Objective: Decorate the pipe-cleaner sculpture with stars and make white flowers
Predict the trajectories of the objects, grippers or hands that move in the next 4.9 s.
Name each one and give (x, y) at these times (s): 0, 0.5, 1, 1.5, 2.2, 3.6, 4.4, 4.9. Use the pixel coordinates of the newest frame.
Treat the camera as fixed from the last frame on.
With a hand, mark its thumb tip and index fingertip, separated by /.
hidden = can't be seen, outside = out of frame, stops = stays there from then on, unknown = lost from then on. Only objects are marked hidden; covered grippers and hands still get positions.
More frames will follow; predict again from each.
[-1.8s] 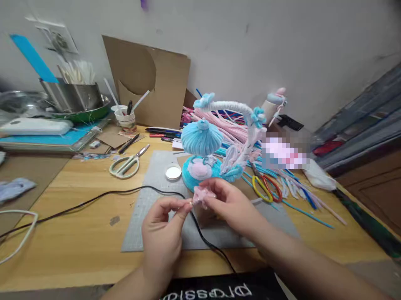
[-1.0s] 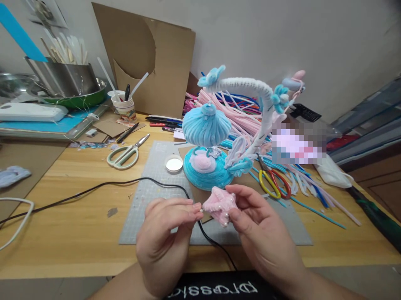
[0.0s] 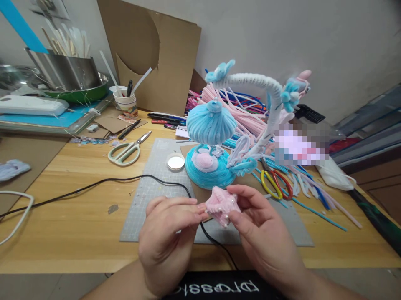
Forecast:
pink pipe-cleaner star with pearls: (222, 206) (224, 207) (225, 209) (225, 206) (226, 208) (225, 208) (224, 214) (235, 215)
left hand: (197, 213)/(206, 220) (198, 214)/(209, 220) (198, 213)/(209, 216) (199, 209)/(208, 207) (200, 209)/(208, 209) (202, 211)/(210, 211) (221, 206)/(214, 194) (234, 220)/(224, 208)
right hand: (228, 210)/(231, 191) (228, 212)/(233, 193) (226, 218)/(232, 199) (233, 208)/(232, 190) (229, 213)/(233, 195) (230, 213)/(233, 194) (238, 201)/(227, 193) (268, 230)/(255, 197)

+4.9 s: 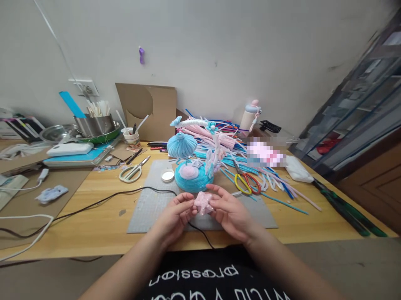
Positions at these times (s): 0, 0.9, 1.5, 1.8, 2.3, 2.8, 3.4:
pink pipe-cleaner star with pearls: (203, 203) (191, 174) stops
left hand: (197, 201)/(193, 197) (184, 172)/(179, 171) (159, 166)/(159, 165) (156, 165)/(156, 168) (159, 166)/(160, 167) (155, 163)/(151, 172) (146, 162)/(150, 164)
right hand: (211, 201)/(210, 187) (247, 196)/(246, 192) (244, 194)/(245, 192) (243, 193)/(244, 191) (241, 193)/(242, 191) (239, 194)/(241, 191) (237, 193)/(239, 191)

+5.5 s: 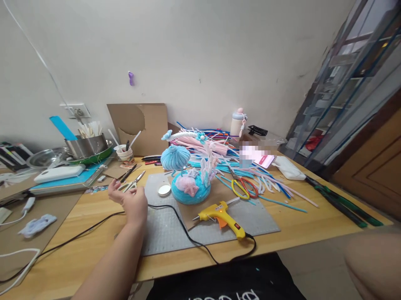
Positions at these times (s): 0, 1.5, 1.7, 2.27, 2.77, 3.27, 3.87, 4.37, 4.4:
pink pipe-cleaner star with pearls: (188, 186) (188, 186) (188, 186) (188, 186) (189, 186) (189, 187) (196, 191) (199, 193) (199, 192)
left hand: (142, 188)/(115, 179) (159, 188)/(159, 180) (152, 190)/(162, 184) (160, 191)/(161, 192) (184, 195)/(183, 184) (189, 193)/(187, 186) (195, 196)/(191, 188) (198, 198)/(191, 190) (198, 198)/(191, 190)

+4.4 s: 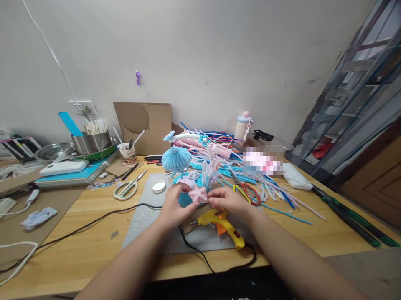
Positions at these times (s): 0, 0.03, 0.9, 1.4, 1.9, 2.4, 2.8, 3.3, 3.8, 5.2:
left hand: (197, 201)/(190, 192) (197, 202)/(191, 192) (198, 204)/(193, 195) (199, 206)/(197, 198) (199, 206)/(197, 198) (198, 206)/(196, 197) (200, 205)/(193, 186) (201, 202)/(195, 185) (201, 201)/(194, 185) (195, 197)/(200, 197)

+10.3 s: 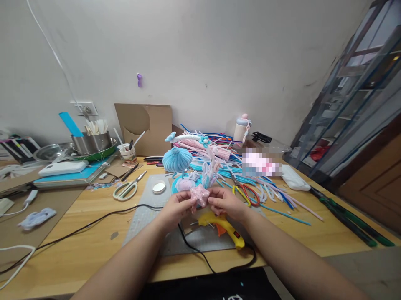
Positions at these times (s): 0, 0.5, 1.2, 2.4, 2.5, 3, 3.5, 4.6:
left hand: (198, 199)/(200, 201) (199, 203)/(202, 202) (198, 203)/(201, 201) (198, 202)/(200, 195) (199, 202)/(201, 197) (199, 203)/(200, 199) (196, 200)/(193, 191) (198, 200)/(195, 192)

